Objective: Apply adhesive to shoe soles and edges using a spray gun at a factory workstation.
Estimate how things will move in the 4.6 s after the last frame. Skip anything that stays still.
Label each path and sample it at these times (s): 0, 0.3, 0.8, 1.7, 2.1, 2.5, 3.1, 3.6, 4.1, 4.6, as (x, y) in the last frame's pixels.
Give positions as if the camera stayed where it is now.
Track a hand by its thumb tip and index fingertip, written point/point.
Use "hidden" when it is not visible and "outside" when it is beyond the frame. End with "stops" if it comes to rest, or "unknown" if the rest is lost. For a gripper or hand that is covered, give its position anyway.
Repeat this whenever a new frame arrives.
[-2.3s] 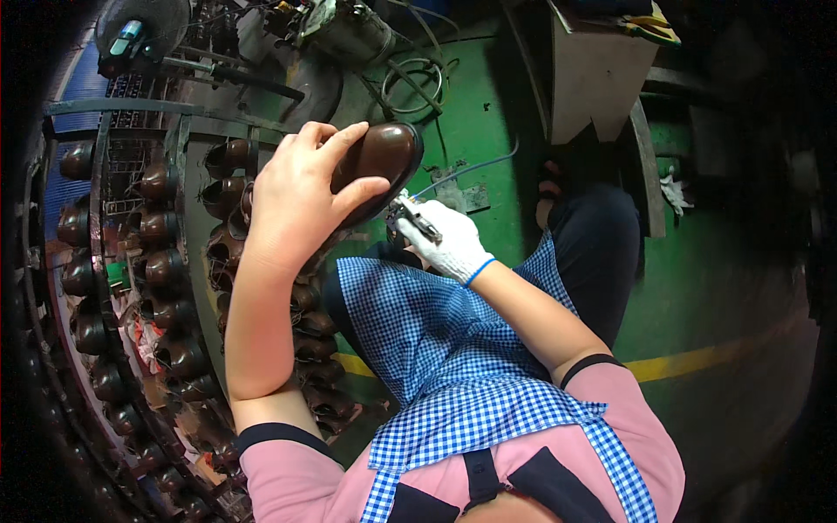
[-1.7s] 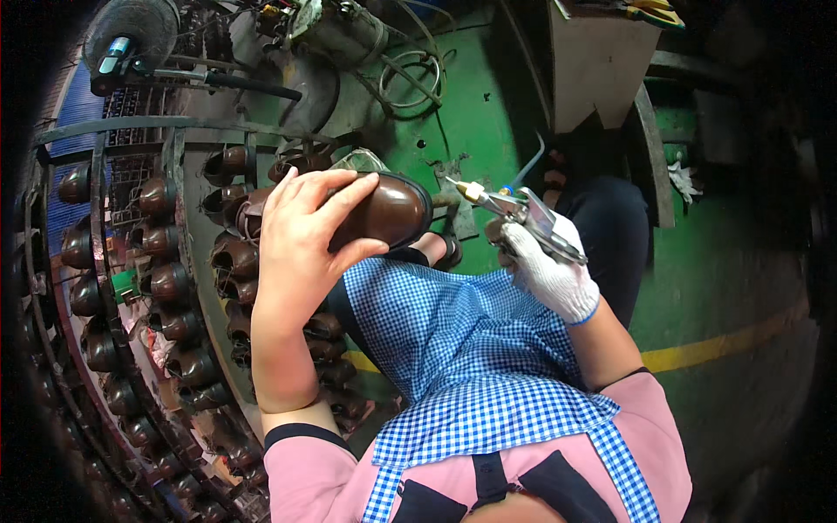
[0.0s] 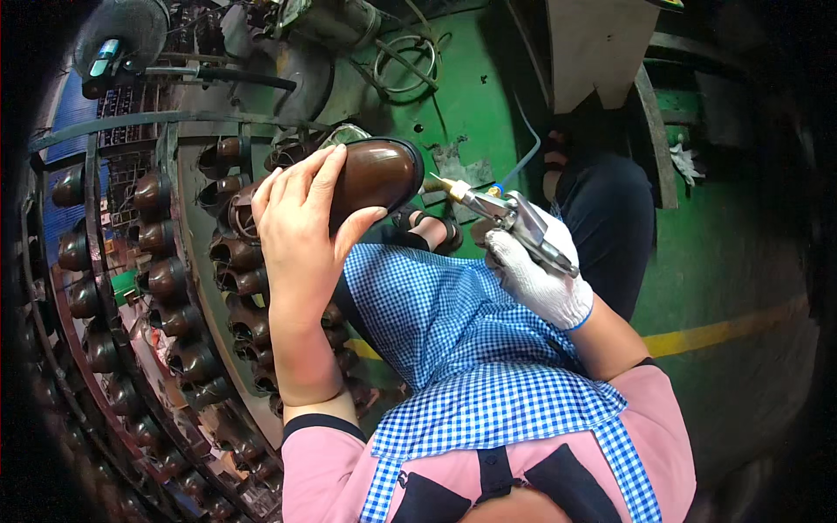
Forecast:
brown leather lace-up shoe: (337, 187) (335, 188) (333, 196) (309, 227) (303, 227) (293, 258) (345, 300) (333, 332) (330, 332) (323, 336)
metal adhesive spray gun: (510, 220) (504, 216) (526, 204) (445, 211) (485, 204) (473, 240) (419, 242) (449, 206) (451, 203) (433, 255)
tape-wrapped swivel shoe stand: hidden hidden hidden (358, 212) (327, 192) stops
left hand: (378, 210)/(341, 149) (378, 211)/(341, 150) (380, 225)/(345, 161) (300, 214)/(252, 190) (283, 214)/(253, 201) (238, 320)/(244, 300) (313, 349)/(333, 310) (317, 377)/(327, 342) (329, 376)/(326, 343) (337, 383)/(329, 350)
right hand: (484, 236)/(472, 206) (476, 235)/(463, 206) (495, 214)/(486, 181) (425, 222)/(429, 221) (465, 214)/(460, 208) (442, 265)/(426, 226) (424, 249)/(385, 237) (434, 212)/(433, 189) (440, 213)/(438, 219) (411, 283)/(414, 256)

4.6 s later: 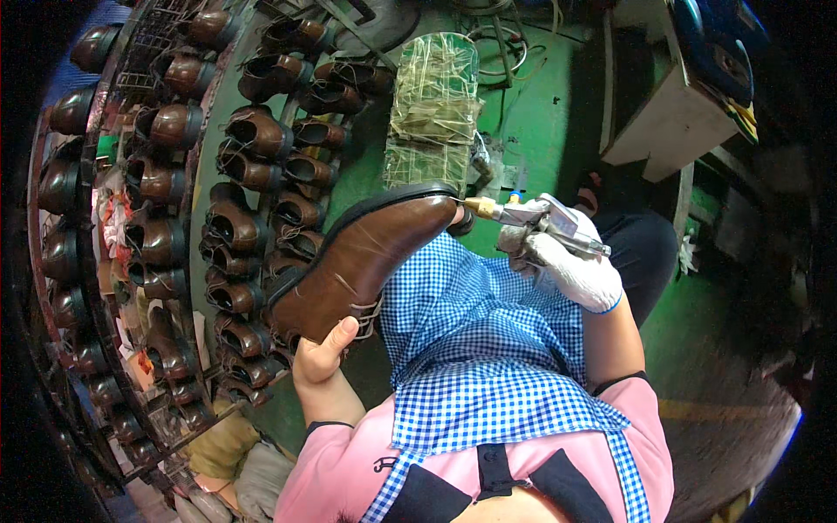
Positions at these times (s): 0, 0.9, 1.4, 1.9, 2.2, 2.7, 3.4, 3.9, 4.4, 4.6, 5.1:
brown leather lace-up shoe: (360, 261) (362, 253) (367, 252) (336, 256) (275, 323) (168, 319) (166, 258) (140, 245) stops
brown leather lace-up shoe: (170, 345) (170, 345) (170, 345) (170, 345) (170, 345) (170, 345) (170, 345) (167, 305) (332, 134) (412, 115) (419, 116)
metal adhesive spray gun: (539, 222) (518, 214) (527, 222) (558, 173) (559, 156) (564, 168) (567, 170) (556, 176) (507, 168) (504, 171) (525, 177)
left hand: (346, 323)/(345, 282) (323, 309)/(327, 264) (324, 304)/(330, 261) (270, 299)/(318, 260) (264, 373)/(272, 340) (148, 333)/(151, 322) (180, 247)/(167, 250) (158, 323)/(154, 312) (371, 261)/(334, 236) (442, 225)/(416, 206) (383, 199)/(396, 167)
right hand: (518, 239)/(504, 216) (492, 224)/(475, 203) (499, 230)/(483, 201) (535, 181)/(525, 177) (534, 152)/(535, 135) (542, 156)/(540, 134) (539, 170)/(550, 127) (523, 169)/(530, 138) (470, 173)/(486, 134) (476, 177)/(494, 135) (508, 171)/(504, 157)

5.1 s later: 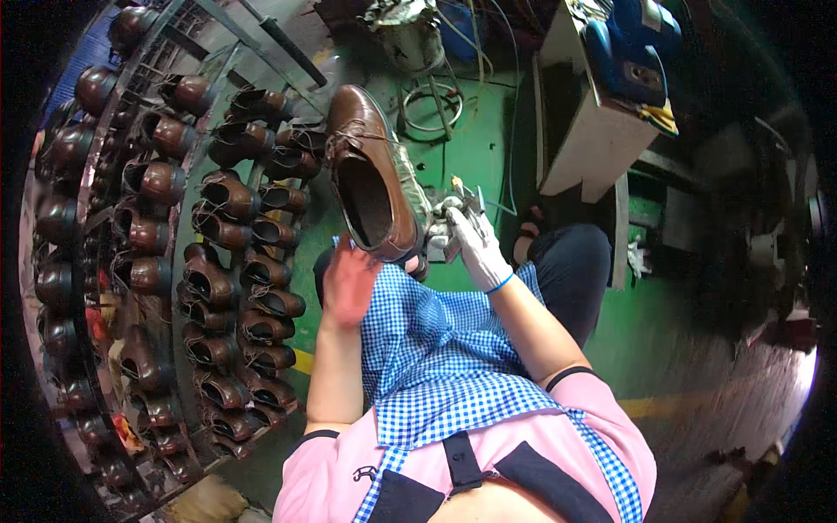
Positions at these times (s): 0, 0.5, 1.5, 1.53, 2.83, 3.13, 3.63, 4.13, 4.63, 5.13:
brown leather lace-up shoe: (370, 173) (369, 171) (338, 183) (338, 183) (338, 183) (338, 183) (379, 168) (377, 158) (378, 161) (368, 168)
metal adhesive spray gun: (464, 216) (522, 218) (507, 179) (516, 183) (496, 172) (475, 212) (455, 194) (478, 195) (481, 212) (425, 228)
tape-wrapped swivel shoe stand: (408, 190) (406, 180) (374, 191) (374, 191) hidden hidden hidden hidden hidden hidden
left hand: (345, 245)/(354, 218) (356, 215)/(372, 201) (441, 311)/(439, 307) (442, 319)/(441, 315) (456, 296)/(440, 271) (334, 331)/(304, 265) (384, 262)/(331, 196) (388, 168)/(381, 121) (333, 226)/(344, 216) (355, 277)/(367, 243)
right hand: (449, 212)/(445, 201) (497, 215)/(493, 203) (484, 185)/(482, 170) (492, 192)/(490, 177) (479, 179)/(485, 151) (449, 222)/(464, 188) (423, 203)/(431, 177) (447, 204)/(458, 172) (466, 218)/(467, 192) (414, 237)/(420, 223)

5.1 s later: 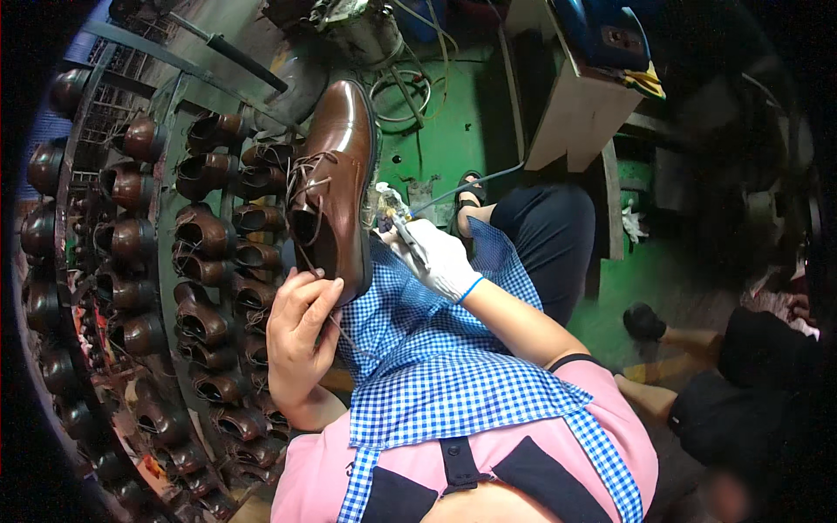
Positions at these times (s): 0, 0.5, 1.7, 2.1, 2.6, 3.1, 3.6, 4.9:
brown leather lace-up shoe: (331, 190) (330, 190) (323, 196) (323, 195) (323, 192) (335, 196) (352, 196) (306, 199)
metal adhesive spray gun: (405, 235) (445, 250) (425, 256) (423, 257) (432, 273) (460, 288) (481, 252) (417, 171)
tape-wrapped swivel shoe stand: hidden (371, 182) (372, 177) (373, 174) (372, 176) (379, 167) hidden (370, 189)
left hand: (337, 312)/(342, 280) (325, 300)/(349, 277) (320, 309)/(344, 283) (320, 308)/(346, 282) (318, 311)/(351, 281) (346, 289)/(374, 253) (390, 208)/(405, 163) (348, 98)/(324, 88)
right hand: (395, 248)/(399, 231) (426, 261)/(415, 247) (404, 272)/(409, 266) (401, 274)/(412, 269) (413, 293)/(425, 286) (440, 308)/(448, 293) (457, 267)/(466, 257) (393, 183)/(404, 178)

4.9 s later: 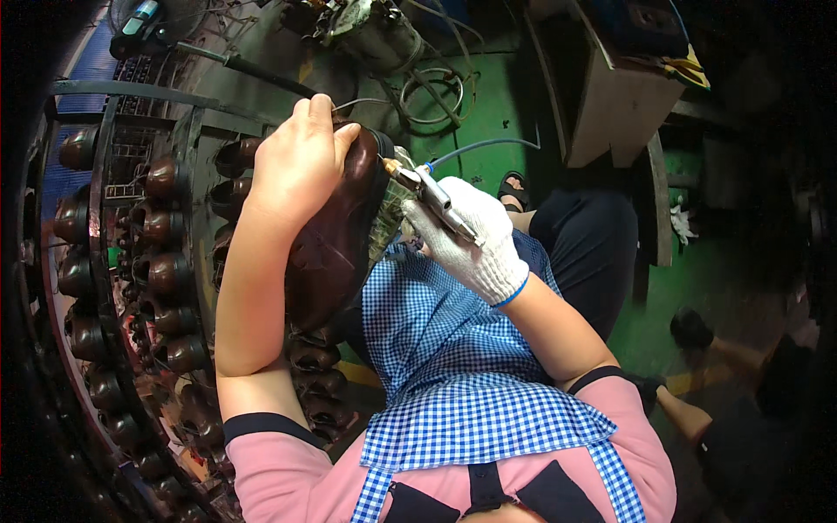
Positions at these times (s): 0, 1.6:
metal adhesive spray gun: (432, 199) (429, 280)
tape-wrapped swivel shoe stand: (388, 216) (382, 189)
left hand: (350, 127)/(324, 119) (294, 310)/(278, 277)
right hand: (406, 214)/(418, 206) (406, 295)/(413, 281)

